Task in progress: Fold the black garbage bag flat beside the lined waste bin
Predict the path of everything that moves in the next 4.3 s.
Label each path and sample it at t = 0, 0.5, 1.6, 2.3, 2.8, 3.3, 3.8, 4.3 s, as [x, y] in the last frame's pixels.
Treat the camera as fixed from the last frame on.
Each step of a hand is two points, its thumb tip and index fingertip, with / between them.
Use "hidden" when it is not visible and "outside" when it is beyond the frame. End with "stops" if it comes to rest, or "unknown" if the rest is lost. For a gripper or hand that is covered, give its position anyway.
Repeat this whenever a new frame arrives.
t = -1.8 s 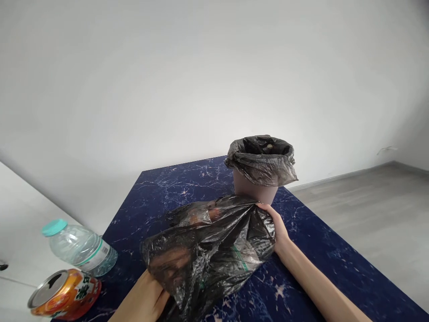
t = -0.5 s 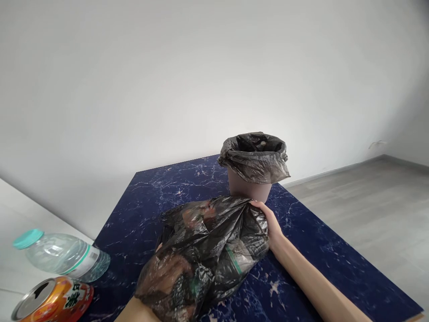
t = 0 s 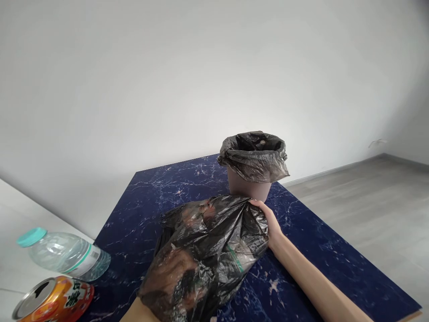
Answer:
black garbage bag: [206, 252] [204, 248] [195, 249] [195, 246] [195, 243] [195, 241] [197, 240] [199, 240]
clear water bottle with teal cap: hidden [219, 264] hidden [203, 249] [196, 245] [186, 240] stops
right hand: [249, 201]/[248, 203] [250, 200]/[249, 200] [228, 218]/[222, 214] [233, 208]/[227, 204] [235, 205]/[229, 200] [238, 203]/[232, 196] [241, 201]/[234, 195] [242, 200]/[236, 196]

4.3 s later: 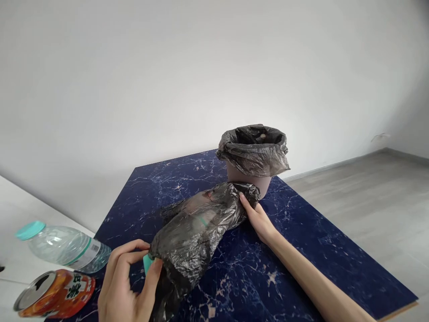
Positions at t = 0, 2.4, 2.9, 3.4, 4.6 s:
black garbage bag: [198, 234] [209, 241] [208, 240] [208, 239] [213, 245]
clear water bottle with teal cap: [186, 233] hidden [109, 236] stops

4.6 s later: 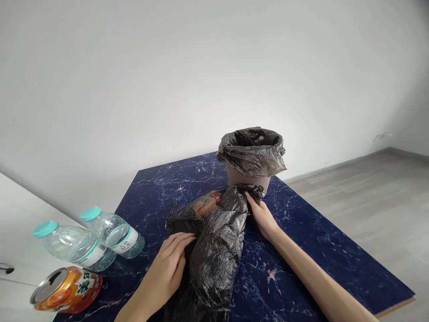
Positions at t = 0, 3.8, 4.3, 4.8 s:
black garbage bag: [214, 243] [214, 257] [222, 259] [236, 265]
right hand: [245, 192]/[240, 192] [245, 194]/[240, 196] [256, 208]/[255, 209] [287, 232]/[291, 215]

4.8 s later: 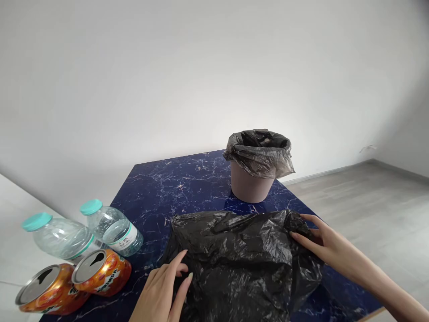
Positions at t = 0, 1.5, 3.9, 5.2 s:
black garbage bag: [241, 264] [230, 277] [221, 275] [208, 266]
left hand: [186, 280]/[188, 249] outside/[201, 257] [232, 315]/[236, 271] unknown
right hand: [292, 232]/[294, 217] [262, 311]/[249, 263] [264, 279]/[253, 247] [221, 296]/[217, 257]

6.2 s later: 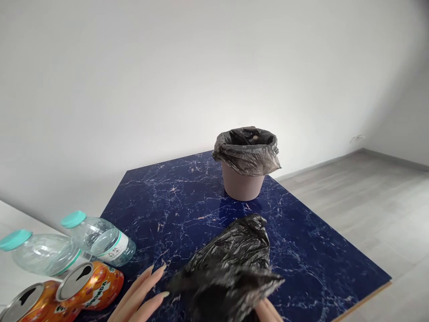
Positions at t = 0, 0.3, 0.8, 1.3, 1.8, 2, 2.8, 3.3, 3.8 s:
black garbage bag: [236, 259] [247, 256] [254, 242] [250, 232] [245, 232] [245, 231] [215, 238] [204, 222] [201, 218]
small mauve waste bin with black liner: [245, 164] [245, 164] [245, 164] [245, 164] [245, 164] [245, 164] [245, 164] [245, 167] [272, 182]

